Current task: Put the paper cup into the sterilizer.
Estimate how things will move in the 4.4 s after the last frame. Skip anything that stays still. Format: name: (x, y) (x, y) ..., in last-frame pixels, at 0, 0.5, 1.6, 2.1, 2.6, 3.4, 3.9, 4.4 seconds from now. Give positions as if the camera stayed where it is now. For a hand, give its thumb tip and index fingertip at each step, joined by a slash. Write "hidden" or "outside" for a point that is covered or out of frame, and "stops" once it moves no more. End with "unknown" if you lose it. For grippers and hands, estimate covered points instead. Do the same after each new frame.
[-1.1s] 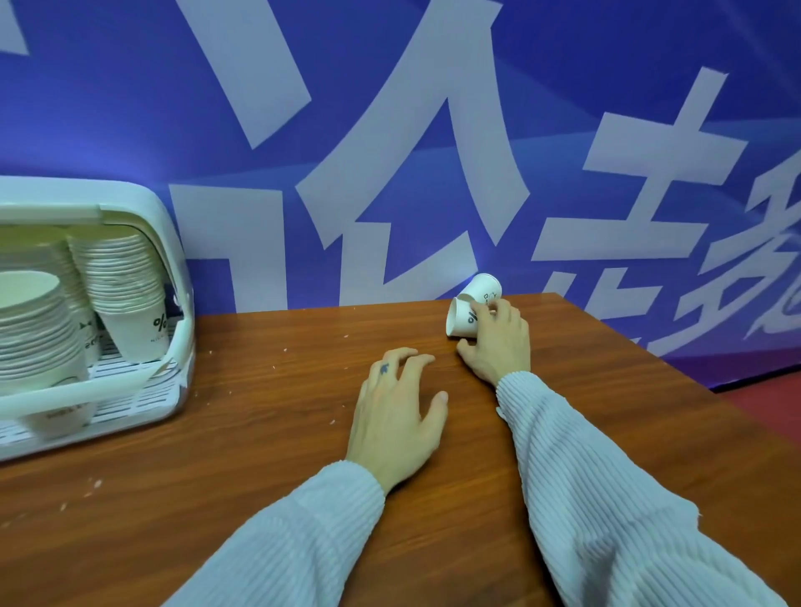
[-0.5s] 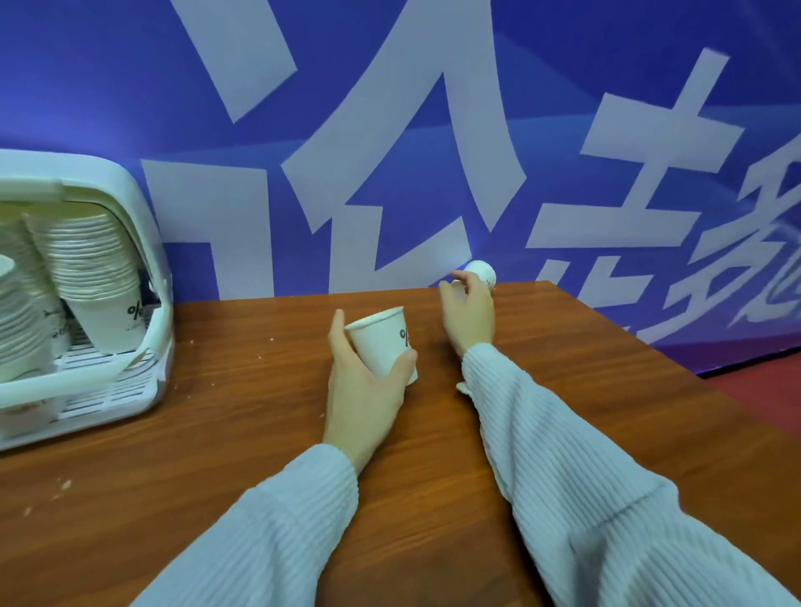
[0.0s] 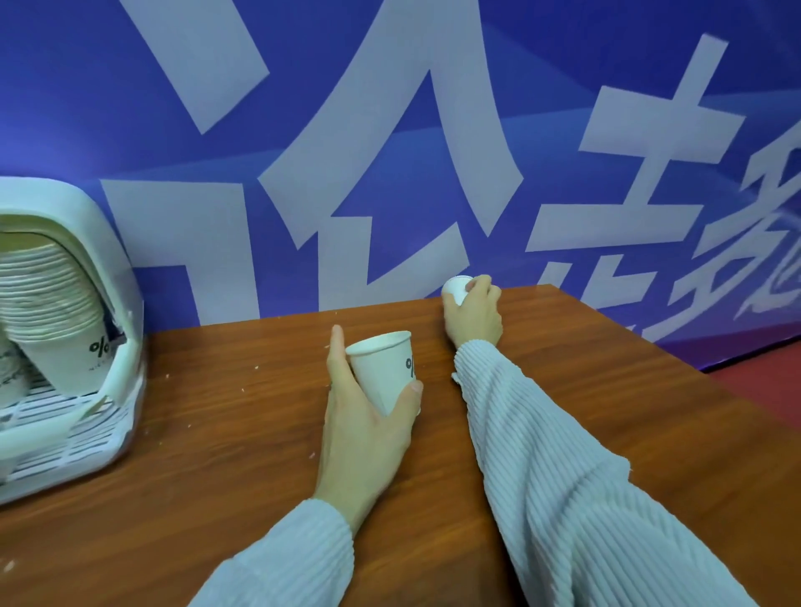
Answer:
white paper cup: (386, 372) (336, 371) outside outside outside outside stops
white paper cup: (459, 292) (412, 357) outside hidden hidden hidden hidden hidden
clear sterilizer lid: (28, 225) (28, 225) (28, 225) (28, 225) (28, 225) outside outside outside
left hand: (417, 382)/(331, 321) (375, 366)/(295, 312) outside outside outside outside outside outside
right hand: (444, 294)/(469, 286) (397, 353)/(437, 327) outside outside outside outside outside outside

